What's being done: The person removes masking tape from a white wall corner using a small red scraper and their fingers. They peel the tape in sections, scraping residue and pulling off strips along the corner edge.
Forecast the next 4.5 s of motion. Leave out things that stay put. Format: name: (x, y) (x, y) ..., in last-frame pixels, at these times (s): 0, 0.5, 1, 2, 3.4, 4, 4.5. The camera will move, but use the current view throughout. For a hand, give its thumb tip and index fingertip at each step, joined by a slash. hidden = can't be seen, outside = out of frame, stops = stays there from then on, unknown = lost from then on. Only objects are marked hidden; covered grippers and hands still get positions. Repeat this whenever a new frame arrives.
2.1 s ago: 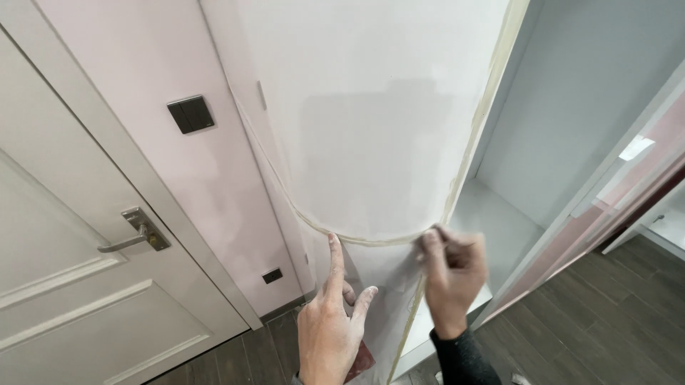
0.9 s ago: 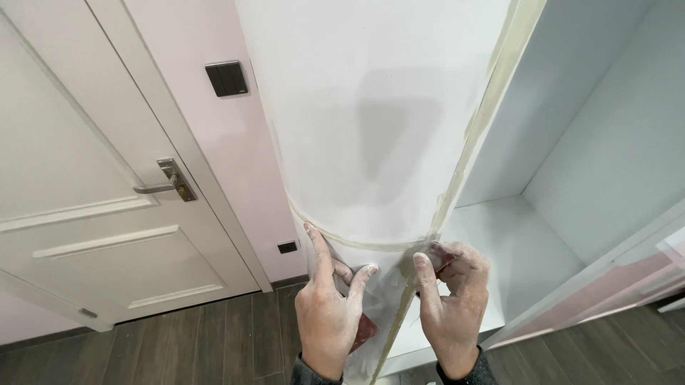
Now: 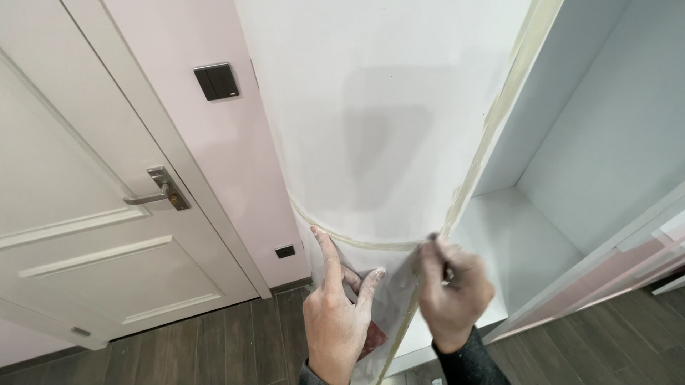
red sandpaper sheet: (372, 339) (370, 339) (363, 339) (360, 340) (413, 359) (373, 331) (384, 332)
small white sanding pad: (433, 238) (416, 248) (423, 239) (417, 252) (448, 261) (449, 235) (446, 231)
left hand: (380, 273)/(317, 231) (378, 273)/(317, 231) (374, 274)/(316, 232) (368, 275)/(315, 232) (434, 299)/(423, 271) (370, 270)/(364, 262) (385, 270)/(380, 266)
right hand: (428, 246)/(434, 250) (411, 256)/(415, 256) (426, 248)/(420, 261) (416, 259)/(414, 269) (459, 264)/(458, 256) (451, 236)/(458, 254) (452, 231)/(459, 250)

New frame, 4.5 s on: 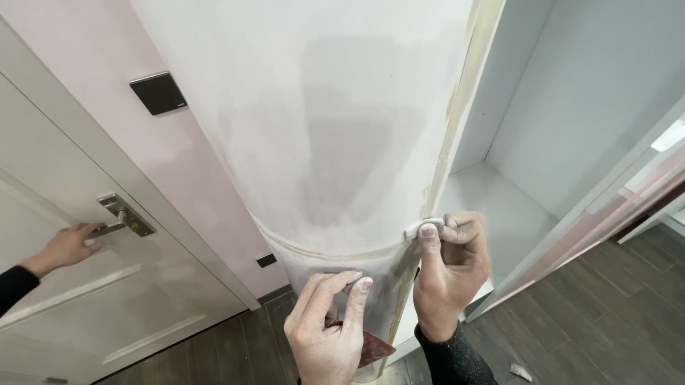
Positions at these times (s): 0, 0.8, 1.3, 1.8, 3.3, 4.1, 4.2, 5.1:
red sandpaper sheet: (372, 348) (398, 342) (401, 332) (381, 329) (411, 310) (440, 309) (438, 314) (445, 307)
small white sanding pad: (423, 227) (418, 237) (402, 259) (412, 247) (412, 248) (413, 241) (411, 247) (414, 240)
left hand: (365, 279)/(359, 276) (397, 273)/(387, 280) (396, 262)/(387, 273) (372, 261)/(365, 275) (411, 253)/(391, 258) (404, 254)/(408, 273) (403, 259)/(407, 280) (408, 250)/(414, 270)
right hand: (429, 226)/(439, 244) (420, 233)/(435, 258) (406, 258)/(421, 280) (420, 242)/(433, 272) (418, 245)/(422, 264) (424, 240)/(431, 251) (422, 248)/(429, 260) (425, 238)/(433, 260)

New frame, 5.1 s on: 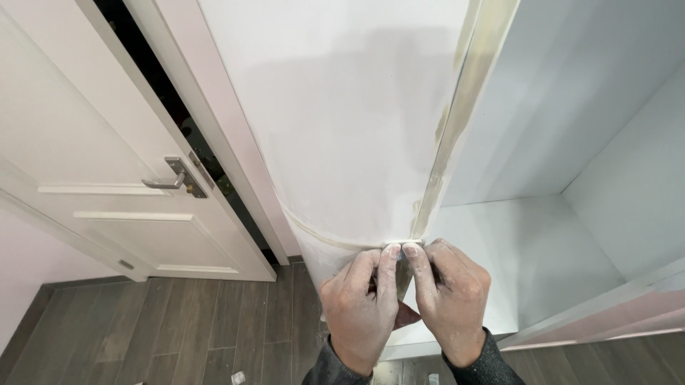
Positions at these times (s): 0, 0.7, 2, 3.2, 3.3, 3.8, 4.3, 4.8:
red sandpaper sheet: (406, 315) (416, 323) (404, 328) (407, 319) (402, 331) (402, 316) (394, 333) (395, 322)
left hand: (390, 250)/(392, 272) (397, 250)/(397, 264) (394, 258)/(389, 282) (391, 247)/(391, 269) (386, 262)/(389, 279) (386, 244)/(389, 270) (381, 257)/(377, 286) (387, 245)/(383, 271)
right hand: (415, 245)/(417, 269) (417, 246)/(423, 269) (417, 253)/(420, 276) (417, 238)/(421, 271) (412, 256)/(423, 292) (412, 236)/(421, 272) (403, 254)/(413, 286) (409, 240)/(414, 263)

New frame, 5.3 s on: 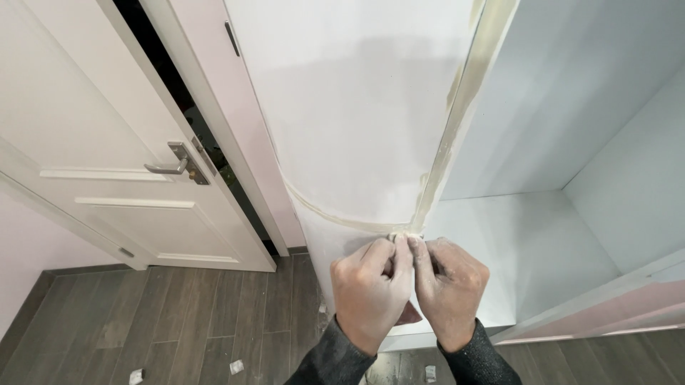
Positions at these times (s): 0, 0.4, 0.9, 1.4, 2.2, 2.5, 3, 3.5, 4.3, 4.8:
red sandpaper sheet: (409, 314) (409, 293) (408, 293) (400, 305) (405, 300) (403, 300) (398, 296) (321, 253) (361, 270) (388, 282)
small white sanding pad: (405, 235) (410, 214) (408, 225) (406, 228) (406, 230) (404, 231) (401, 230) (406, 222) (397, 227) (388, 217)
left hand: (400, 236)/(390, 277) (399, 219)/(395, 247) (400, 228)/(395, 251) (399, 233)/(391, 252) (392, 234)/(390, 257) (389, 235)/(388, 256) (386, 234)/(383, 258) (392, 221)/(382, 246) (383, 229)/(375, 250) (372, 218)/(371, 238)
right hand: (417, 236)/(422, 270) (424, 212)/(428, 249) (422, 224)/(429, 259) (418, 227)/(425, 258) (416, 230)/(424, 259) (415, 230)/(423, 252) (419, 221)/(432, 253) (430, 215)/(439, 258) (407, 221)/(427, 262) (400, 211)/(430, 257)

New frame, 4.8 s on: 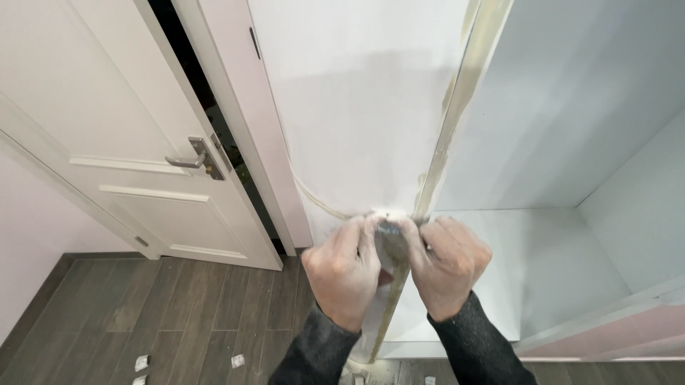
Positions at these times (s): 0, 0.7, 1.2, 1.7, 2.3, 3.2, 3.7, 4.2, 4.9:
red sandpaper sheet: (384, 277) (326, 252) (405, 296) (393, 298) (271, 350) outside hidden hidden outside
small white sanding pad: (389, 216) (412, 216) (407, 237) (391, 230) (381, 353) (326, 339) (311, 332) (332, 333) (330, 374)
left hand: (373, 216)/(371, 234) (399, 217)/(390, 243) (394, 235)/(387, 257) (377, 235)/(375, 243) (361, 368)/(357, 353) (322, 349)/(329, 344) (308, 339)/(309, 328) (330, 337)/(332, 335) (321, 378)/(331, 355)
right hand: (401, 211)/(427, 257) (427, 211)/(444, 260) (424, 232)/(438, 271) (408, 230)/(423, 268) (400, 352)/(378, 344) (369, 298)/(406, 259) (364, 273)/(394, 234) (348, 298)/(369, 255) outside

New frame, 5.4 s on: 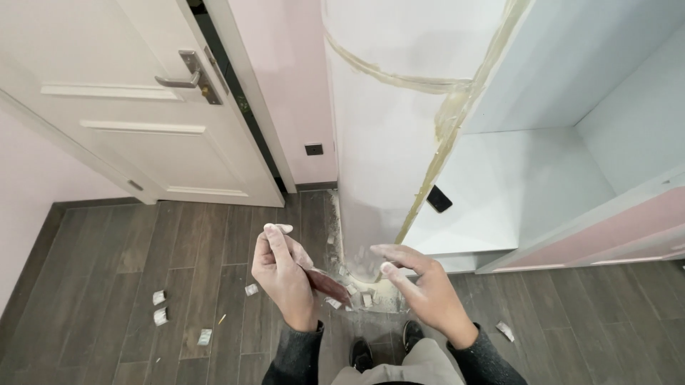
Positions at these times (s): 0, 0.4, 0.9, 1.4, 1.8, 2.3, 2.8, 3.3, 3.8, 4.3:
red sandpaper sheet: (327, 286) (375, 279) (398, 279) (392, 277) (390, 290) (387, 302) (387, 294) (384, 288) (368, 262) (346, 257)
red sandpaper piece with printed back: hidden hidden hidden hidden hidden hidden hidden hidden (390, 289) (406, 277)
left hand: (267, 227)/(293, 235) (361, 239)/(363, 240) (394, 259)/(393, 267) (388, 260)/(386, 269) (386, 274)/(379, 281) (386, 281)/(383, 289) (385, 286)/(377, 292) (397, 268)/(397, 275) (369, 243)/(374, 262) (349, 233)/(353, 232)
right hand: (383, 266)/(370, 251) (387, 263)/(387, 281) (400, 263)/(395, 270) (398, 265)/(400, 270) (395, 278)/(406, 289) (399, 291)/(406, 298) (400, 289)/(395, 293) (416, 285)/(408, 278) (382, 312)/(381, 319) (421, 256)/(425, 265)

